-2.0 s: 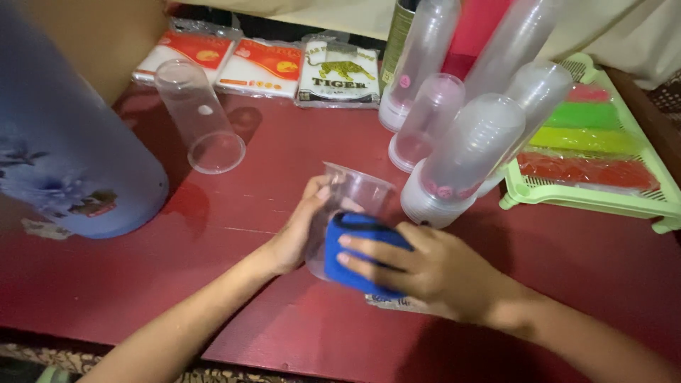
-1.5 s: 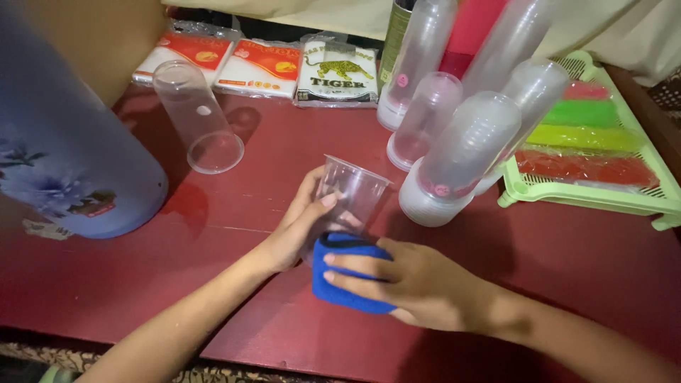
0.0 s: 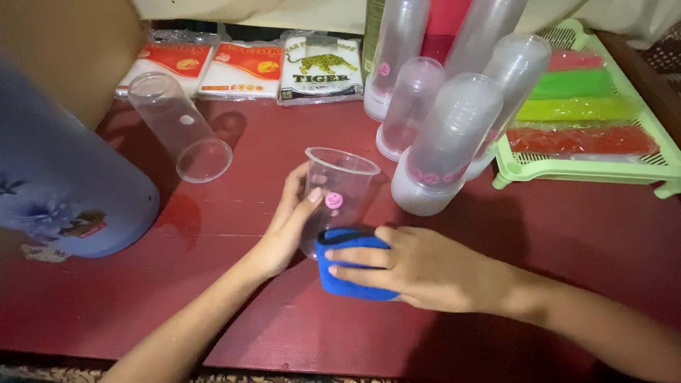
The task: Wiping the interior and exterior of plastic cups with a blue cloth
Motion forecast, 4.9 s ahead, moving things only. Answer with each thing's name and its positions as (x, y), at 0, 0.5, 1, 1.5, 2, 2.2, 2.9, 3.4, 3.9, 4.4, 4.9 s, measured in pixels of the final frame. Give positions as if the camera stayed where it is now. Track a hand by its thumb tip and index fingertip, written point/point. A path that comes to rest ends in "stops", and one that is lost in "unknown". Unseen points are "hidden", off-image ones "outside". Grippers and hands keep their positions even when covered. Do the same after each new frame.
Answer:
clear plastic cup with pink sticker: (334, 204) (329, 205) (329, 204) (333, 213) (330, 205) (333, 200) (338, 195) (343, 201) (344, 198) (345, 192) (358, 195)
blue cloth with black trim: (359, 264) (370, 213) (354, 259) (360, 216) (366, 214) (365, 217) (369, 208) (370, 207) (371, 207) (372, 202) (374, 198)
left hand: (316, 193)/(319, 165) (313, 191)/(314, 168) (317, 193)/(311, 164) (310, 187)/(333, 180) (309, 187)/(322, 158) (324, 201)/(332, 163) (324, 207)/(326, 153) (338, 221)/(332, 158) (345, 235)/(330, 158) (331, 221)/(333, 157) (339, 224)/(339, 168)
right hand: (385, 276)/(334, 272) (383, 248)/(344, 218) (379, 268)/(331, 264) (371, 242)/(340, 219) (395, 222)/(344, 220) (387, 228)/(342, 221) (399, 220)/(348, 214) (393, 219)/(349, 211) (388, 218)/(351, 207) (394, 215)/(353, 205) (390, 215)/(353, 200)

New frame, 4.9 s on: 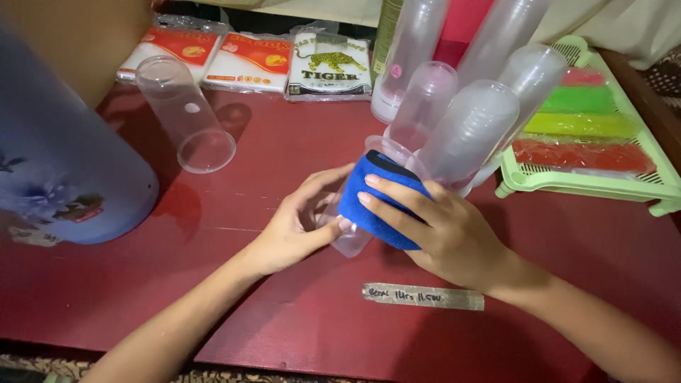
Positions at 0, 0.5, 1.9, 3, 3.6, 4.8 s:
clear plastic cup with pink sticker: (368, 196) (360, 184) (361, 172) (369, 180) (377, 231) (406, 286)
blue cloth with black trim: (385, 200) (382, 204) (378, 209) (396, 220) (420, 221) (395, 201)
left hand: (347, 223)/(350, 167) (330, 206)/(344, 159) (351, 219)/(334, 163) (344, 214)/(343, 194) (354, 229)/(366, 240) (347, 282)/(333, 212)
right hand: (398, 217)/(365, 200) (398, 220)/(364, 204) (388, 223)/(361, 208) (406, 241)/(377, 192) (430, 238)/(385, 191) (411, 241)/(375, 205)

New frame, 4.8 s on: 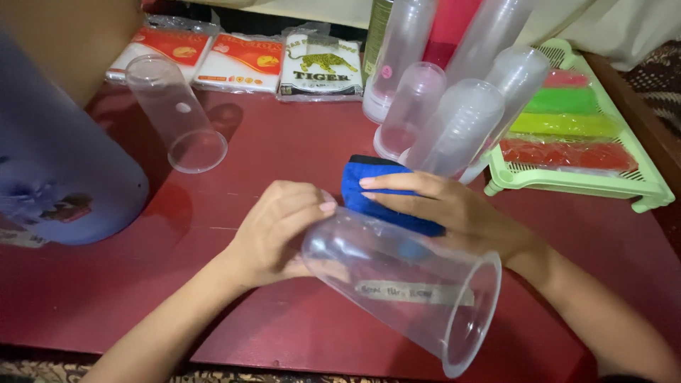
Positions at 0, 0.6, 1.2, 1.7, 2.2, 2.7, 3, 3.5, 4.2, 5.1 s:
clear plastic cup with pink sticker: (399, 279) (344, 151) (354, 179) (349, 189) (345, 193) (334, 212) (327, 209) (326, 216) (262, 154) (296, 170)
blue cloth with black trim: (388, 196) (370, 237) (426, 183) (404, 199) (400, 206) (392, 218) (394, 214) (397, 209) (377, 227) (369, 209)
left hand: (341, 276)/(327, 207) (324, 206)/(264, 148) (357, 239)/(339, 182) (360, 256)/(339, 166) (349, 229)/(338, 168) (343, 234)/(327, 159) (333, 225)/(336, 162) (303, 202)/(337, 179) (200, 143)/(269, 138) (243, 148)/(289, 156)
right hand: (404, 235)/(369, 200) (383, 255)/(352, 226) (427, 229)/(448, 154) (413, 208)/(405, 164) (412, 215)/(401, 179) (394, 223)/(386, 184) (396, 223)/(389, 183) (397, 215)/(389, 178) (373, 214)/(359, 184) (375, 234)/(349, 226)

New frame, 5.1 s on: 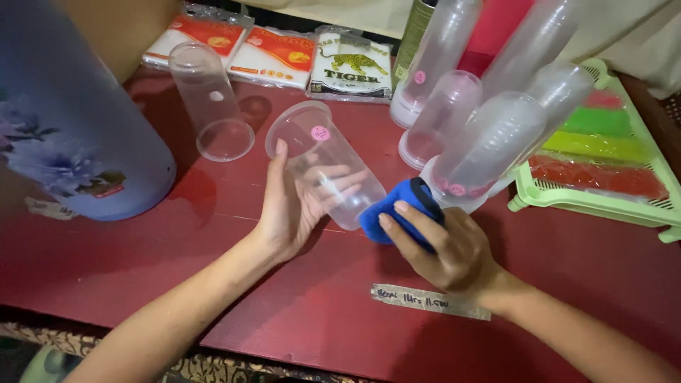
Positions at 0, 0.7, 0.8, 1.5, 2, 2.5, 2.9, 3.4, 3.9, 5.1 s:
clear plastic cup with pink sticker: (326, 167) (306, 157) (305, 157) (310, 163) (340, 217) (304, 172) (278, 149) (198, 66) (223, 32) (210, 96)
blue cloth with black trim: (400, 213) (419, 251) (403, 242) (392, 254) (404, 236) (383, 221) (372, 219) (365, 221) stops
left hand: (278, 141)/(318, 153) (262, 129)/(301, 138) (262, 130)/(303, 139) (269, 128)/(321, 162) (308, 161)/(368, 178) (269, 127)/(316, 138) (227, 101)/(285, 113) (181, 79)/(128, 11) (154, 118)/(199, 36) (317, 184)/(299, 174)
right hand: (402, 238)/(377, 228) (427, 229)/(394, 193) (399, 261)/(381, 213) (413, 230)/(399, 215) (397, 240)/(413, 247) (360, 257)/(353, 235) (368, 246)/(370, 197) (365, 260)/(354, 209) (367, 264)/(357, 213) (388, 273)/(385, 243)

